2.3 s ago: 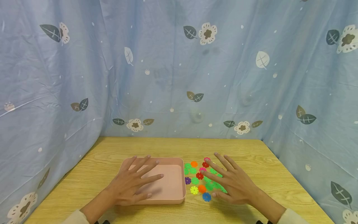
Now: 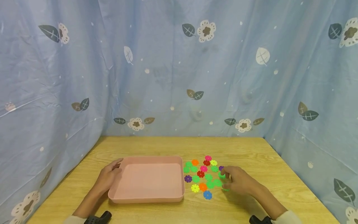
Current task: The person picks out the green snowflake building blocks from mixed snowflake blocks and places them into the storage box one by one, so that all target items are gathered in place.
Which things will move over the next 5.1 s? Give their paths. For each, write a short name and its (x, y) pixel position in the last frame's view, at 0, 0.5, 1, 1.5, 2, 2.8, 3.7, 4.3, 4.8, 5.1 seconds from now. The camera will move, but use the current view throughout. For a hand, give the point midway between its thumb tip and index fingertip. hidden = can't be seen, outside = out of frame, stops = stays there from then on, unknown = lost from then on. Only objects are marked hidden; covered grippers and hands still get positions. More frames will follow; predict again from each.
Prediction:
green snowflake block: (225, 187) (225, 185) (225, 185) (224, 185) (209, 177) (188, 163) (175, 161) (175, 164) (176, 167) (175, 167)
right hand: (222, 183) (225, 189) (226, 190) (225, 183) (213, 175) (190, 162) (177, 159) (175, 161) (175, 162) (175, 167)

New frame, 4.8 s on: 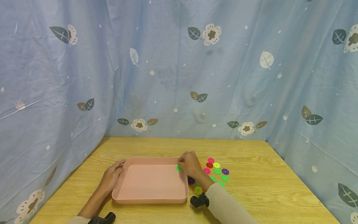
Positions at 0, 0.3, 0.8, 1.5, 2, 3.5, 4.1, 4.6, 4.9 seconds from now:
right hand: (178, 164) (178, 168) (178, 172) (178, 172) (176, 165) (210, 170) (219, 181) (219, 186) (220, 188)

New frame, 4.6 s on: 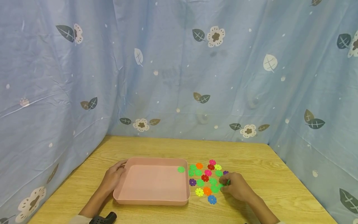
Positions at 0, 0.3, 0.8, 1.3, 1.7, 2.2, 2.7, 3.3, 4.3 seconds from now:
green snowflake block: (222, 186) (222, 186) (223, 185) (219, 183) (212, 179) (192, 172) (183, 172) (180, 176) (180, 179)
right hand: (221, 188) (222, 190) (223, 189) (221, 183) (214, 179) (195, 171) (185, 171) (181, 175) (180, 174)

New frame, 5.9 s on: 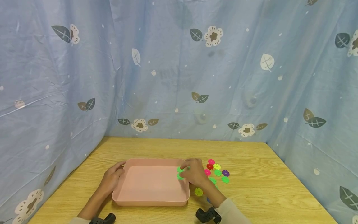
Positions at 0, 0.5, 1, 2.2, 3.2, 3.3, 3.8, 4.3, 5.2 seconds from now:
left hand: (125, 166) (125, 166) (125, 166) (125, 158) stops
right hand: (181, 173) (188, 166) (200, 170) (208, 186) (208, 187) (209, 187) (209, 186) (208, 185) (205, 184)

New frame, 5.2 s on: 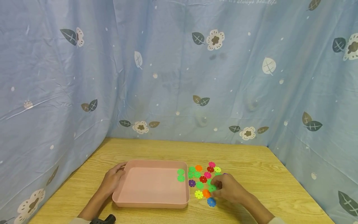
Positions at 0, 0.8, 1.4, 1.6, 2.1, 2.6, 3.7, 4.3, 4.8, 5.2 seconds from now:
green snowflake block: (212, 188) (196, 179) (185, 179) (182, 179) (180, 181) (181, 183) (182, 185) stops
right hand: (211, 193) (195, 182) (184, 181) (181, 181) (179, 183) (180, 187) (180, 189) (180, 189) (181, 187) (185, 180)

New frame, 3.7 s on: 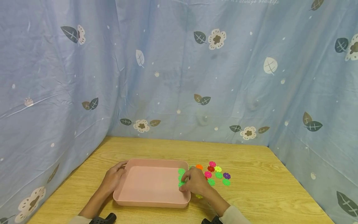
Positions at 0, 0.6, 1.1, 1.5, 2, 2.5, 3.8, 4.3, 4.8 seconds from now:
right hand: (181, 188) (180, 188) (182, 186) (185, 179) (200, 176) (201, 184) (202, 188) (201, 186) (201, 183)

